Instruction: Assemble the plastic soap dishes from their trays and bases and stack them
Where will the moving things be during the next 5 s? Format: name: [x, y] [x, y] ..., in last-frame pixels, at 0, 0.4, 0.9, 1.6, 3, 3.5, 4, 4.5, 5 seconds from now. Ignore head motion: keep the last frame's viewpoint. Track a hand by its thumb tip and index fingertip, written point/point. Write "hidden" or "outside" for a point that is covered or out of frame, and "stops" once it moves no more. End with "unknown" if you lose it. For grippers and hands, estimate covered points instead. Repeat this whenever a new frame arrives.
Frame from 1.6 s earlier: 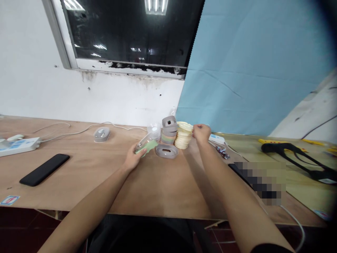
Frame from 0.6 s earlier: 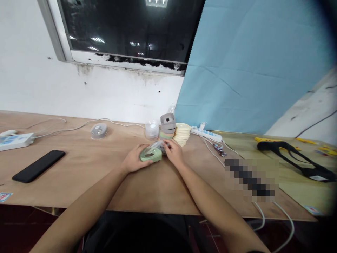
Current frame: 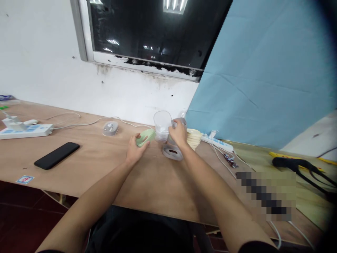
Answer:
green soap dish tray: [146, 137] [148, 139] [149, 141] [172, 149] stops
gray soap dish tray: [111, 129] [111, 129] [111, 129] [111, 129] [113, 127] [134, 141] [144, 143] [153, 145] [160, 148]
clear plastic lid: [163, 122] [163, 125] [162, 129] [164, 127] stops
clear plastic lid with sticker: [111, 126] [111, 126] [111, 126] [111, 126] [114, 124] [134, 138] [145, 140] [153, 142] [159, 145]
left hand: [148, 142]/[140, 134] [152, 145]/[147, 139] [154, 148]/[149, 141] [159, 156]/[158, 146] [116, 131]/[107, 125] [134, 143]/[130, 136] [146, 148]/[139, 137] [152, 151]/[148, 137] [158, 157]/[154, 138]
right hand: [171, 128]/[175, 121] [169, 126]/[170, 122] [163, 124]/[166, 123] [179, 148]/[176, 143] [180, 147]/[179, 148] [179, 146]/[178, 144] [178, 147]/[176, 149] [172, 149]/[172, 141] [168, 153]/[169, 141]

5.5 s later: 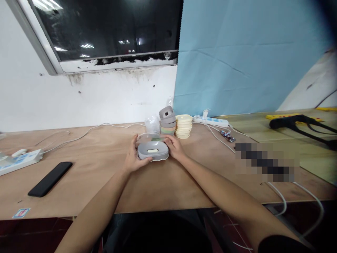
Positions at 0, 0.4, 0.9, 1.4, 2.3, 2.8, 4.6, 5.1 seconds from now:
gray soap dish tray: [153, 150] [155, 153] [146, 148] [131, 141] [136, 141] [152, 143] [144, 144] [146, 145]
clear plastic lid with sticker: [152, 141] [153, 138] [149, 140] [135, 130] [146, 126] [151, 122] stops
cream soap dish base: [155, 160] [157, 163] [153, 155] [148, 152] [141, 146] [152, 147] [182, 115] [183, 115]
left hand: [151, 159]/[138, 135] [152, 160]/[143, 138] [148, 154]/[140, 136] [140, 144]/[118, 130] [138, 143]/[126, 132] [143, 144]/[146, 149] [134, 138]/[140, 140] [136, 139]/[143, 142]
right hand: [166, 139]/[161, 139] [167, 137]/[161, 139] [162, 141]/[159, 129] [144, 137]/[143, 135] [140, 126]/[139, 122] [163, 143]/[165, 142] [185, 117]/[191, 111] [178, 129]/[177, 126]

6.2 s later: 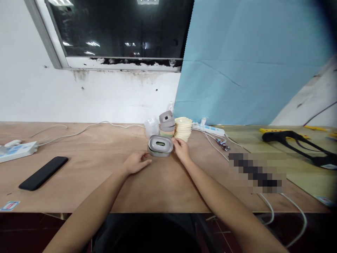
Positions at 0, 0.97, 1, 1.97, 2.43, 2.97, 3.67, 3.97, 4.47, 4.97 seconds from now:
gray soap dish tray: [161, 144] [158, 145] [158, 145] [159, 143] [161, 143] [161, 143] [158, 141] [147, 139] [137, 137] [135, 134]
gray soap dish tray: [160, 154] [160, 154] [160, 154] [159, 152] [162, 151] [162, 151] [158, 151] [149, 148] [139, 145] [136, 142]
cream soap dish base: [183, 121] [183, 121] [183, 121] [183, 121] [183, 121] [183, 121] [183, 121] [183, 121] [183, 119] [167, 133]
left hand: [151, 161]/[150, 155] [150, 161]/[148, 159] [151, 161]/[148, 160] [148, 154]/[148, 149] [208, 202]/[210, 193] [149, 151]/[151, 148] [155, 157]/[154, 151] [145, 149]/[142, 149] [138, 145]/[134, 146] [138, 146]/[134, 142]
right hand: [173, 140]/[171, 139] [163, 155]/[166, 137] [163, 155]/[166, 137] [162, 154]/[168, 159] [121, 167]/[124, 166] unknown

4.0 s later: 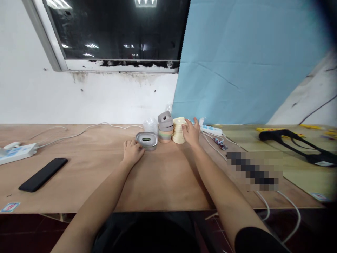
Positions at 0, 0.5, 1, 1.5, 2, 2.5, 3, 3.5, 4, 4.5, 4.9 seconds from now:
gray soap dish tray: [146, 139] [136, 137] [135, 134] [135, 134] [135, 134] [135, 134] [135, 134] [132, 135] [144, 135] [152, 150] [153, 149]
gray soap dish tray: [148, 148] [138, 145] [135, 142] stops
cream soap dish base: [180, 121] [180, 120] [165, 133] [151, 155] [151, 155] [153, 156] [150, 160] stops
left hand: [145, 149]/[142, 149] [137, 145]/[133, 146] [137, 146]/[133, 143] [143, 144]/[146, 147] [145, 151]/[145, 147] [152, 164]/[148, 149] [134, 145]/[134, 138] [130, 143]/[132, 141] [140, 142]/[141, 138] [146, 146]/[144, 140] [145, 145]/[144, 144]
right hand: [184, 125]/[186, 120] [182, 124]/[184, 122] [179, 141]/[178, 137] [162, 145]/[162, 148] [159, 150]/[155, 145] [160, 152]/[155, 150] [160, 152]/[157, 151] [160, 152]/[156, 151] [160, 147]/[162, 136] [162, 144]/[162, 144] [162, 142]/[165, 150]

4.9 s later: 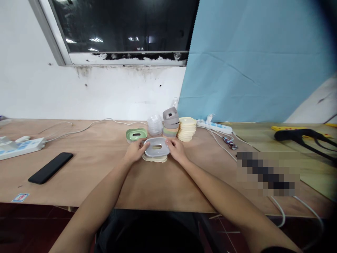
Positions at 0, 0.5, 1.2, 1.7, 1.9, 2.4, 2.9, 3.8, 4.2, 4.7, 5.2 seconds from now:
clear plastic lid with sticker: [155, 122] [155, 122] [155, 122] [155, 122] [155, 122] [155, 122] [155, 122] [146, 114] [154, 143] [154, 143] [154, 149]
left hand: [148, 142]/[147, 141] [148, 143]/[147, 143] [146, 145]/[146, 149] [147, 146]/[145, 144] [141, 141]/[139, 138] [133, 142]/[133, 141] [131, 140]/[131, 140] [134, 136]/[130, 132] [142, 142]/[145, 132] [144, 140]/[142, 134] [145, 143]/[147, 145]
right hand: [166, 140]/[169, 148] [165, 142]/[165, 149] [163, 145]/[166, 153] [163, 148]/[167, 156] [163, 148]/[167, 155] [162, 148]/[169, 155] [159, 130]/[161, 133] [155, 123]/[154, 123] [170, 142]/[169, 145] [165, 143]/[165, 143] [162, 147]/[168, 152]

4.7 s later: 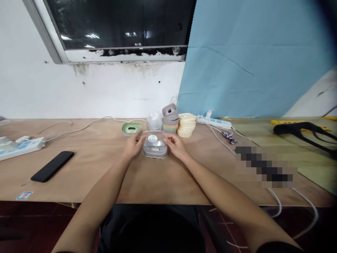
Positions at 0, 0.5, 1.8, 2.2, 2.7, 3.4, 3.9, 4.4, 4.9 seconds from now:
gray soap dish tray: [155, 149] [155, 149] [144, 150] [133, 144] [113, 143] [105, 144] stops
clear plastic lid with sticker: [154, 139] [155, 145] [143, 146] [133, 141] [113, 140] [104, 142] [107, 142] stops
cream soap dish base: [155, 157] [155, 157] [142, 158] hidden hidden hidden [108, 153] stops
cream soap dish base: [187, 117] [187, 117] [187, 117] [187, 117] [187, 117] [187, 115] [159, 133] [152, 138] [152, 149]
left hand: [144, 137]/[142, 131] [145, 140]/[147, 142] [138, 137]/[137, 137] [152, 147]/[152, 145] [129, 140]/[131, 139] [127, 139]/[124, 134] [148, 143]/[144, 131] [142, 137]/[141, 133] [144, 144]/[143, 146]
right hand: [165, 139]/[165, 139] [163, 143]/[169, 148] [157, 163]/[163, 160] [159, 153]/[162, 154] [189, 127]/[190, 125] [188, 118]/[191, 117] [167, 143]/[168, 140] [166, 138]/[164, 139] [161, 144]/[165, 149]

